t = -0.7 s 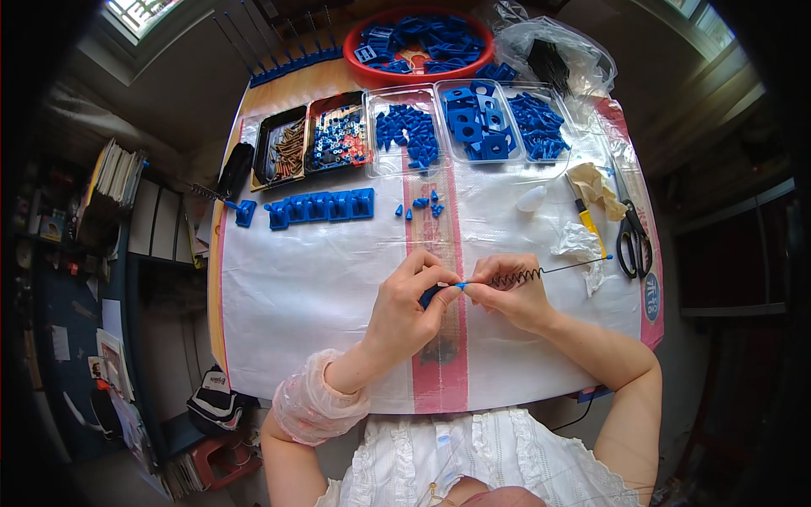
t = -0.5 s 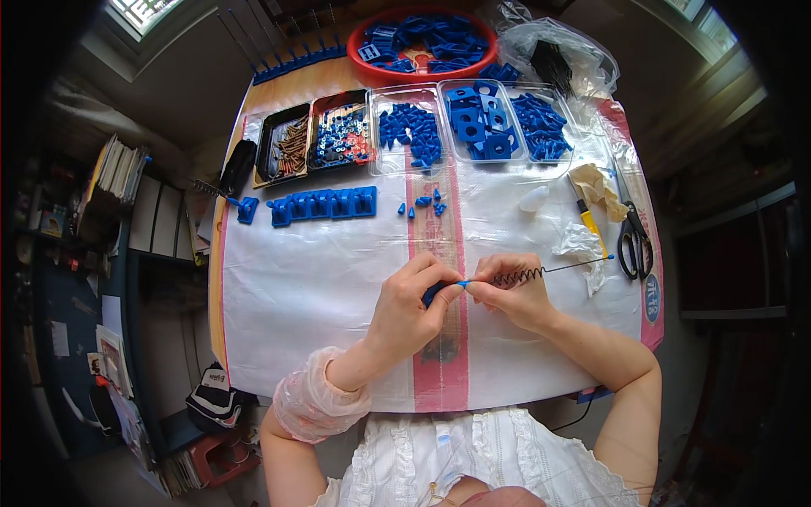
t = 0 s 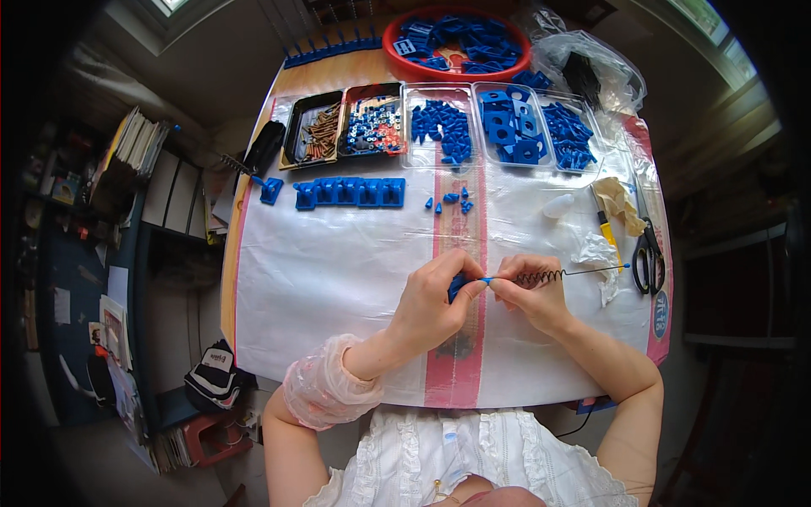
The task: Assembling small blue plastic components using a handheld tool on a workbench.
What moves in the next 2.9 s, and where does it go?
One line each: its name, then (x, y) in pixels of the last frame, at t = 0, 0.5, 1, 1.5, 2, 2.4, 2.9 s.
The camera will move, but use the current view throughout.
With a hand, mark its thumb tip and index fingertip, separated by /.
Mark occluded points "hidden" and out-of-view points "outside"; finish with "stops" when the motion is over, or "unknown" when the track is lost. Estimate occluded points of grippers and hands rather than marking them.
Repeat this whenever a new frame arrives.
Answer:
coiled black wire antenna with blue tips: (542, 276) (547, 272) (551, 261) stops
blue plastic antenna base: (457, 285) (466, 283) (471, 271) stops
left hand: (479, 284)/(475, 278) (485, 280)/(478, 272) (486, 273)/(480, 263) stops
right hand: (489, 283)/(496, 285) (497, 275)/(504, 279) (503, 261)/(509, 263) stops

